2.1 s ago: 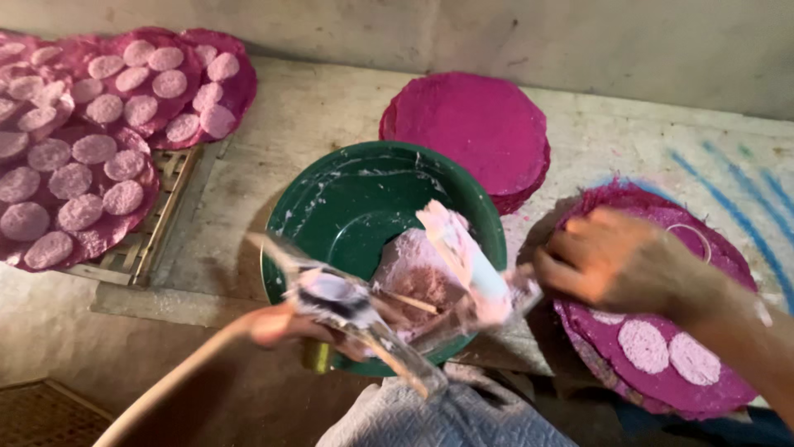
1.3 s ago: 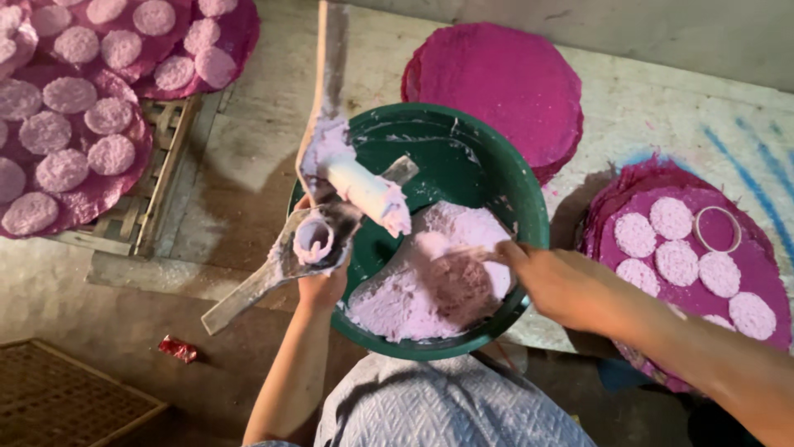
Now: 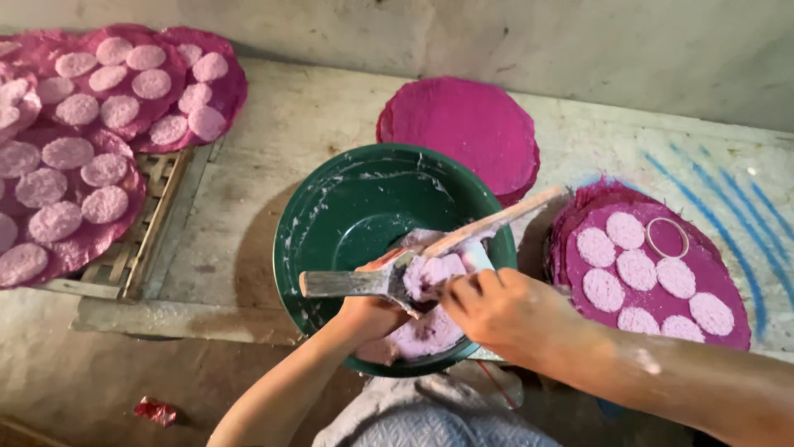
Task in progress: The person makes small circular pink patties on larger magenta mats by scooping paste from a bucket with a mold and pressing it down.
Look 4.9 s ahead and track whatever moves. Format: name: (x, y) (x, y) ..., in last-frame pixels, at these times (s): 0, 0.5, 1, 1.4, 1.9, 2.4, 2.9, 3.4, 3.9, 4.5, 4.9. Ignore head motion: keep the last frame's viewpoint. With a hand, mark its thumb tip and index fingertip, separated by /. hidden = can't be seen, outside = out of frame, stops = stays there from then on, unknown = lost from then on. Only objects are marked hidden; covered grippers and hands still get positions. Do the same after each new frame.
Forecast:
wooden hand press with brass nozzle: (416, 271) (411, 252) (363, 192) (376, 189) (342, 178) (347, 178) (567, 247) outside outside outside (727, 221)
wooden spatula: (434, 292) (433, 273) (406, 262) (421, 252) (477, 269) stops
left hand: (432, 288)/(422, 236) (415, 265)/(413, 212) (379, 223)/(357, 165) (381, 205)/(347, 149) (368, 187)/(334, 154) (375, 187)/(341, 153) (512, 290)/(518, 283) (735, 320)/(751, 325) (767, 346)/(759, 321) (713, 188)/(733, 171) (629, 161)/(643, 157)
right hand: (482, 301)/(467, 281) (477, 294)/(465, 270) (445, 295)/(435, 266) (453, 290)/(444, 263) (450, 323)/(448, 320) (451, 332)/(447, 319) (685, 313)/(669, 253) outside outside outside/(776, 306) (766, 234)/(734, 277)

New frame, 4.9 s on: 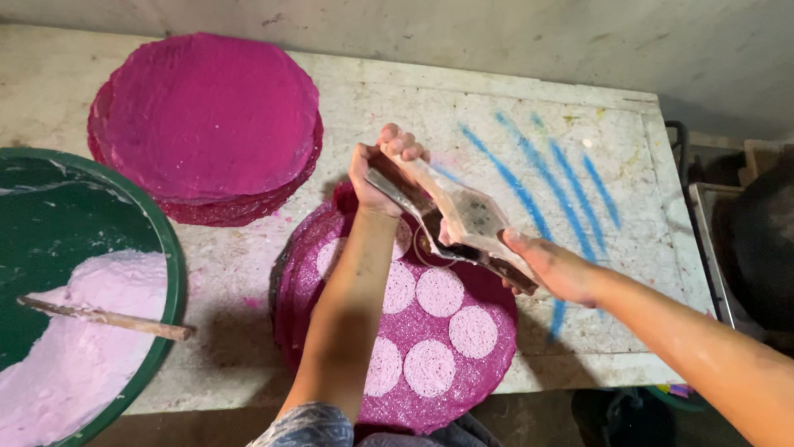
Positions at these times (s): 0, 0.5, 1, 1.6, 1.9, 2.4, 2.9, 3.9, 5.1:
wooden hand press with brass nozzle: (459, 223) (474, 223) (451, 217) (466, 210) (430, 167) (270, 159) (242, 183) stops
thin white ring mold: (434, 247) (434, 247) (434, 247) (434, 247) (434, 247) (434, 247) (451, 233) (257, 251) (257, 251)
magenta mat with pink patties: (403, 313) (403, 313) (403, 313) (403, 313) (403, 313) (403, 313) (403, 313) (410, 287) (498, 249)
left hand: (370, 147)/(384, 142) (393, 150)/(404, 146) (374, 138)/(386, 140) (384, 135)/(398, 135) (306, 84)/(343, 62) (318, 322)/(320, 298) (317, 301)/(318, 270) (299, 320)/(301, 297) (438, 197)/(428, 189)
right hand: (511, 233)/(499, 275) (514, 233)/(518, 274) (490, 234)/(485, 275) (501, 225)/(498, 257) (468, 192)/(447, 217) (298, 177)/(315, 178) (457, 235)/(481, 217) (434, 232)/(451, 211) (605, 207)/(607, 206)

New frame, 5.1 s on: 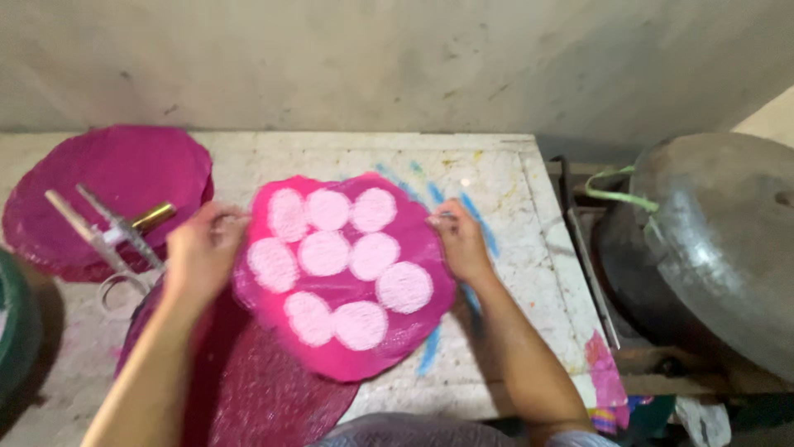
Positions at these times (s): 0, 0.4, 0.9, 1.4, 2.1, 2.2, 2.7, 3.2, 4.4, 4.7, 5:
wooden hand press with brass nozzle: (114, 236) (114, 236) (114, 236) (114, 236) (114, 236) (114, 236) (108, 215) (188, 201) (201, 271) (183, 275) (216, 274)
thin white ring mold: (122, 296) (122, 296) (122, 296) (122, 296) (122, 296) (122, 296) (116, 318) (189, 297) (195, 303) stops
magenta mat with pink patties: (341, 271) (477, 222) (482, 206) (484, 177) stops
stack of dark magenta mats on a round tray: (248, 379) (248, 379) (248, 379) (257, 323) (301, 278) (290, 284) stops
left hand: (242, 226)/(240, 220) (417, 182)/(413, 181) (377, 199)/(372, 183) (135, 354)/(143, 351) (183, 291)/(207, 288) (176, 301)/(184, 294) (135, 338)/(134, 334) (206, 308)/(205, 294) (137, 228)/(163, 237) (113, 226)/(141, 237) (155, 229)/(173, 238)
right hand: (432, 221)/(434, 219) (545, 185)/(549, 185) (519, 246)/(519, 232) (408, 279)/(412, 259) (347, 258)/(367, 242) (263, 256)/(273, 234) (124, 242)/(157, 219) (246, 240)/(246, 251) (248, 272)/(284, 292) (244, 277)/(273, 304) (270, 270)/(300, 302)

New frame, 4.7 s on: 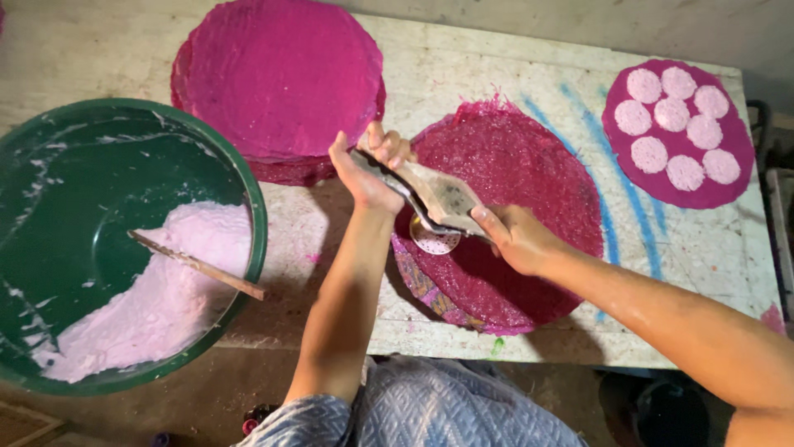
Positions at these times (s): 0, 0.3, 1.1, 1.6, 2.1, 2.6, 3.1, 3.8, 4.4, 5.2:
wooden hand press with brass nozzle: (434, 201) (461, 204) (514, 182) (644, 249) (593, 446) (428, 445) outside outside outside outside
wooden spatula: (196, 264) (196, 264) (196, 264) (196, 264) (196, 264) (196, 264) (196, 264) (189, 235) (103, 348) (25, 325)
thin white ring mold: (435, 232) (435, 232) (435, 232) (456, 187) (423, 168) stops
left hand: (342, 134)/(372, 151) (369, 143)/(396, 155) (430, 197)/(424, 161) (461, 223)/(449, 149) (537, 424)/(534, 400) (370, 389)/(376, 376) (91, 355)/(142, 333) outside outside (64, 299)/(44, 246)
right hand: (478, 209)/(485, 240) (500, 206)/(515, 243) (552, 234)/(511, 235) (645, 296)/(591, 285) outside/(632, 380) outside (154, 261)/(109, 240) (182, 272)/(164, 241) (107, 368)/(86, 345) (43, 351)/(31, 321)

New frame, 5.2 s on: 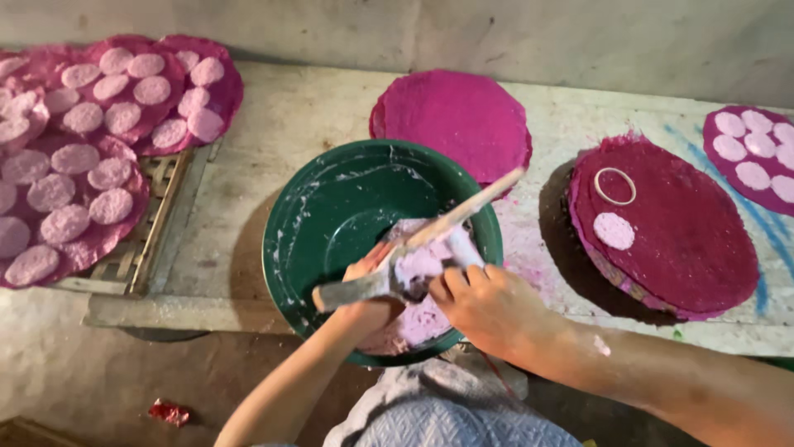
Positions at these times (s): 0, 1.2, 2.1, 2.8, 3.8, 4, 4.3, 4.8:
wooden hand press with brass nozzle: (409, 263) (403, 262) (366, 212) (317, 169) (676, 310) (712, 289) (736, 265) outside
wooden spatula: (428, 286) (437, 277) (410, 254) (413, 271) (400, 304) stops
stack of dark magenta mats on a round tray: (664, 227) (664, 227) (664, 227) (664, 227) (664, 227) (664, 227) (646, 238) (647, 251)
left hand: (415, 278)/(408, 235) (415, 289)/(411, 249) (372, 213)/(354, 179) (345, 203)/(337, 185) (670, 339)/(667, 327) (698, 301)/(688, 291) (607, 217)/(603, 178) (591, 260)/(584, 228)
right hand: (464, 297)/(449, 276) (491, 300)/(464, 274) (427, 272)/(413, 240) (451, 303)/(435, 275) (740, 338)/(778, 285) outside/(767, 239) outside/(714, 297) outside/(755, 282)

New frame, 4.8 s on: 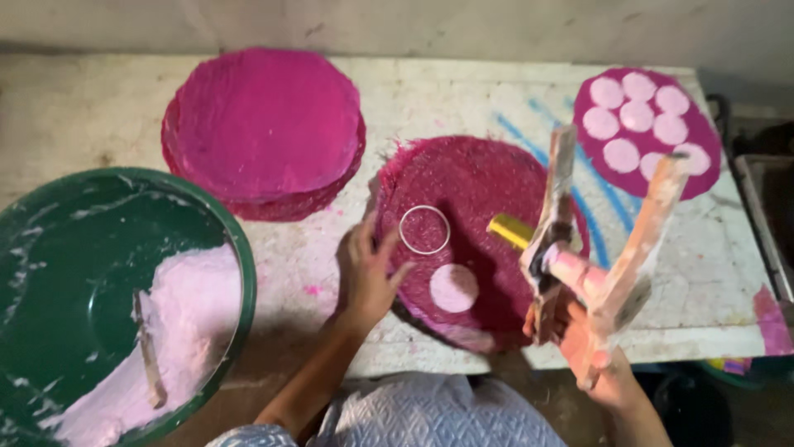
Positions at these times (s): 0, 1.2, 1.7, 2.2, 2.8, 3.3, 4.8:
wooden hand press with brass nozzle: (577, 273) (471, 239) (441, 226) (455, 225) (453, 232) (445, 220) (551, 254)
thin white ring mold: (424, 230) (424, 230) (424, 230) (424, 230) (424, 230) (424, 230) (411, 202)
stack of dark magenta mats on a round tray: (478, 242) (459, 223) stops
left hand: (402, 264)/(391, 229) (367, 194)/(382, 169) (339, 169)/(355, 167) (360, 164)/(379, 167) (363, 163)/(377, 166) (363, 151)/(381, 154) (410, 215)/(399, 172)
right hand: (607, 359)/(537, 298) (545, 246)/(513, 276) (499, 232)/(493, 277) (501, 232)/(516, 280) (497, 237)/(505, 283) (493, 235)/(489, 263) (582, 306)/(534, 272)

